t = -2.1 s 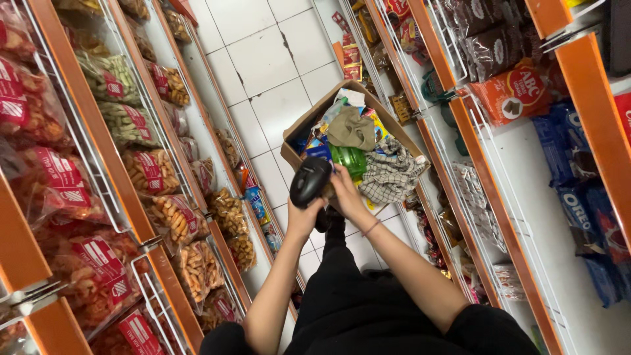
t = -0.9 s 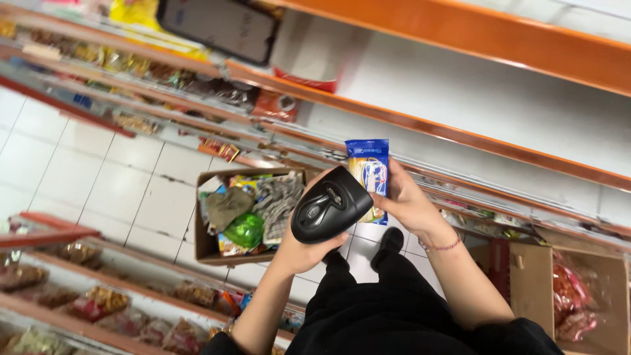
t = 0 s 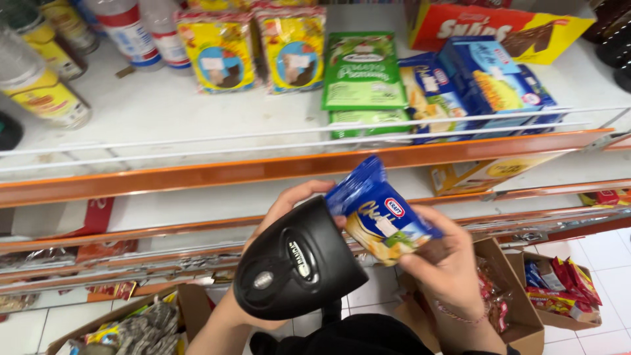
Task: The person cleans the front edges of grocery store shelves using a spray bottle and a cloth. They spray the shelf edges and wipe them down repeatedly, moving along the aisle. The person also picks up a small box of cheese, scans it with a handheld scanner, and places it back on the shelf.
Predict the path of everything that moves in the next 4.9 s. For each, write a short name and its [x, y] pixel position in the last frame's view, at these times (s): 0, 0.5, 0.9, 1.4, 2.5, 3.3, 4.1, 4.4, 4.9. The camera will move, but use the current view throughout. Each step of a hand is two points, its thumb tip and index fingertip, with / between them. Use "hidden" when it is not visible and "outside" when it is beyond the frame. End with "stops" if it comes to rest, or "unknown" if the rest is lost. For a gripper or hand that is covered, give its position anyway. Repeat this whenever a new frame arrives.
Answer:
black handheld barcode scanner: [296, 261] [446, 265] [435, 210] [430, 189] [460, 145] [351, 189] outside outside outside
blue and yellow Kraft cheddar pack: [382, 217] [458, 203] [448, 200] [484, 122] [419, 93] [419, 93] hidden hidden hidden
left hand: [311, 307]/[335, 211] [417, 311]/[435, 249] [429, 264]/[423, 192] [432, 237]/[407, 154] [428, 206]/[430, 134] [362, 243]/[342, 187] outside outside outside
right hand: [400, 258]/[404, 209] [503, 175]/[528, 142] [496, 202]/[500, 128] [503, 160]/[545, 129] [466, 122]/[483, 95] [401, 193]/[403, 171] [165, 326]/[156, 322] [144, 348]/[131, 341] outside

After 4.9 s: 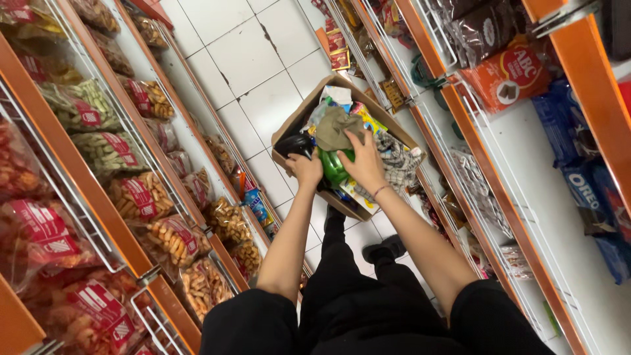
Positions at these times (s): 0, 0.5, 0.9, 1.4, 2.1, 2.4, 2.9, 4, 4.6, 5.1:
black handheld barcode scanner: [294, 147] [309, 155] [309, 155] [309, 155] [309, 155] [309, 155] [309, 155] [309, 155] [304, 129] [305, 120]
small narrow blue Kraft cheese pack: hidden hidden hidden hidden hidden hidden hidden [338, 102] [376, 124] [375, 128]
green spray bottle: [334, 164] [323, 156] [323, 153] [330, 142] [505, 67] [497, 62] [506, 47] stops
olive cloth: [337, 128] [345, 132] [348, 125] [345, 132] [342, 142] [342, 142] [342, 142] [330, 120] [334, 126] [334, 126]
left hand: [316, 147]/[285, 152] [317, 121]/[303, 111] [315, 128]/[304, 121] [281, 128]/[284, 135] [461, 94]/[457, 86] [453, 86]/[451, 81] [436, 95]/[427, 86] [319, 123]/[318, 109] [329, 145]/[300, 133] [313, 137]/[312, 140]
right hand: [340, 155]/[348, 135] [359, 142]/[362, 142] [355, 144]/[361, 141] [343, 158]/[344, 148] [458, 109]/[457, 99] [454, 100]/[453, 97] [439, 101]/[440, 96] [338, 116]/[351, 105] [374, 133]/[381, 120] [373, 125]/[363, 123]

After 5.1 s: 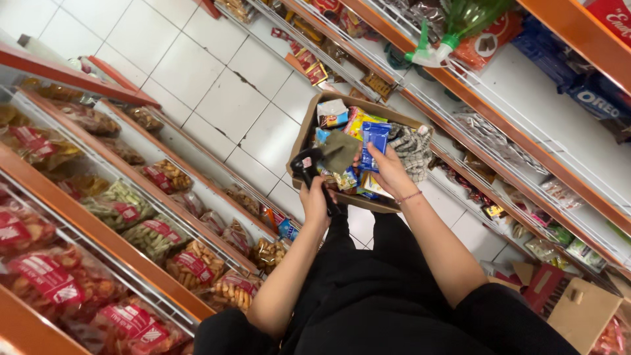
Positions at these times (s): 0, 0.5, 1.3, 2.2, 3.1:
black handheld barcode scanner: [309, 167] [402, 202] outside outside outside
small narrow blue Kraft cheese pack: [374, 145] [430, 144] outside outside hidden
left hand: [321, 177]/[322, 179] [393, 230]/[386, 206] outside outside outside
right hand: [370, 144]/[361, 145] [466, 134]/[422, 116] outside outside unknown

